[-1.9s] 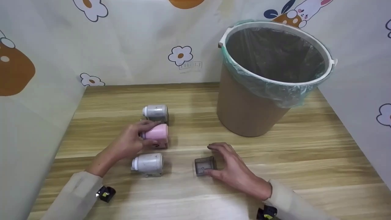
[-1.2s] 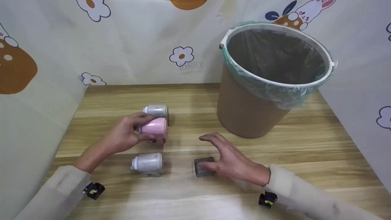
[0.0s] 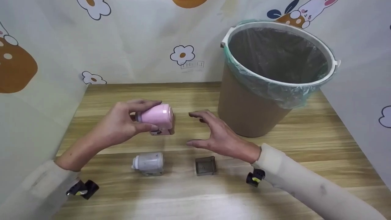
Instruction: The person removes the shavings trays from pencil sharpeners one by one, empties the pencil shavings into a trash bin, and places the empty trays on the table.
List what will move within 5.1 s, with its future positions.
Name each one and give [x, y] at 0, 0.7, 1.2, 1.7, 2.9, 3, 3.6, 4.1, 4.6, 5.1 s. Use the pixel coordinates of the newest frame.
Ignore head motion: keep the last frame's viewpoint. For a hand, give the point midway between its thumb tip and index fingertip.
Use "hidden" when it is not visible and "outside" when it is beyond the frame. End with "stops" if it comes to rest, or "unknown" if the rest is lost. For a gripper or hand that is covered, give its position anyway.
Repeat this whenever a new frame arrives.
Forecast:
pink pencil sharpener: [158, 119] [164, 123] [168, 122] [168, 122] [159, 124] [161, 124] [162, 126] [162, 128] [161, 129] [158, 132]
pink-tinted clear shavings tray: [171, 126] [176, 131] [181, 131] [181, 131] [186, 129] [185, 130] [188, 131] [191, 133] [197, 135] [205, 135]
left hand: [156, 118] [162, 123] [167, 122] [167, 123] [159, 125] [160, 125] [161, 127] [162, 129] [161, 130] [158, 132]
right hand: [186, 130] [180, 129] [175, 131] [173, 131] [186, 134] [187, 134] [189, 136] [194, 137] [199, 139] [207, 138]

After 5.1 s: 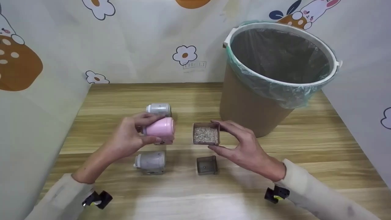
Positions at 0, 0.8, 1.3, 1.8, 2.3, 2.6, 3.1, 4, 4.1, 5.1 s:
pink-tinted clear shavings tray: [206, 134] [224, 131] [242, 125] [258, 121] [268, 111] [270, 102] [275, 82] [301, 51] [303, 50] [298, 56]
right hand: [208, 137] [225, 134] [244, 130] [259, 125] [270, 117] [271, 108] [274, 87] [304, 58] stops

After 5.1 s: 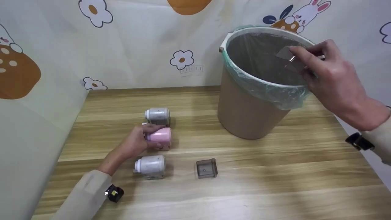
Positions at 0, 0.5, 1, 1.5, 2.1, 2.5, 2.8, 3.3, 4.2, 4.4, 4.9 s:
pink-tinted clear shavings tray: [292, 59] [300, 60] [303, 61] [303, 58] [316, 63] [314, 67] [310, 71] [302, 84] [263, 112] [255, 116] [242, 121]
right hand: [296, 58] [302, 65] [302, 65] [312, 64] [324, 66] [315, 73] [311, 77] [304, 92] [265, 116] [257, 118] [242, 122]

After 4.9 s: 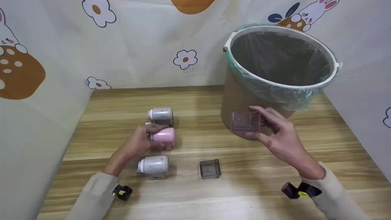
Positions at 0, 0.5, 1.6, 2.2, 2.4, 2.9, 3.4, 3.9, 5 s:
pink-tinted clear shavings tray: [246, 122] [237, 125] [217, 131] [211, 131] [210, 132] [208, 133] [206, 136] stops
right hand: [246, 123] [238, 127] [219, 134] [213, 135] [211, 135] [210, 135] [208, 138] [207, 140] [208, 141]

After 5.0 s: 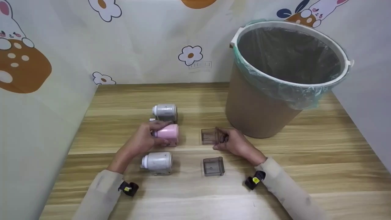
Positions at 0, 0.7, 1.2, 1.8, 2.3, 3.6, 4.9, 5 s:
white pencil sharpener: [166, 112] [166, 112] [166, 112] [166, 112] [166, 112] [167, 110] [166, 103] [167, 103]
left hand: [167, 134] [166, 133] [161, 126] [159, 115] [160, 113] [164, 110] [162, 103] [163, 103]
right hand: [212, 139] [213, 139] [219, 139] [218, 136] [216, 133] [204, 131] [199, 127] [199, 127]

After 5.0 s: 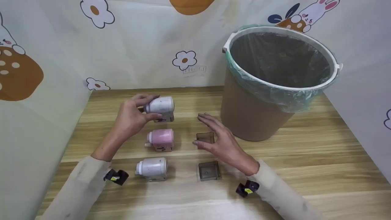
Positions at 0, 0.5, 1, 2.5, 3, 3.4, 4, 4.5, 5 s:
white pencil sharpener: [161, 108] [163, 112] [162, 115] [177, 132] [179, 134] [178, 134] [166, 130] [171, 134] [171, 128]
gray-tinted clear shavings tray: hidden hidden hidden [187, 142] [190, 142] [192, 140] [196, 132] [200, 133] [204, 130]
left hand: [157, 108] [159, 111] [159, 116] [173, 133] [175, 135] [174, 135] [162, 131] [167, 134] [167, 128]
right hand: [193, 131] [191, 131] [189, 132] [183, 137] [185, 139] [186, 138] [199, 136] [204, 138] [209, 135]

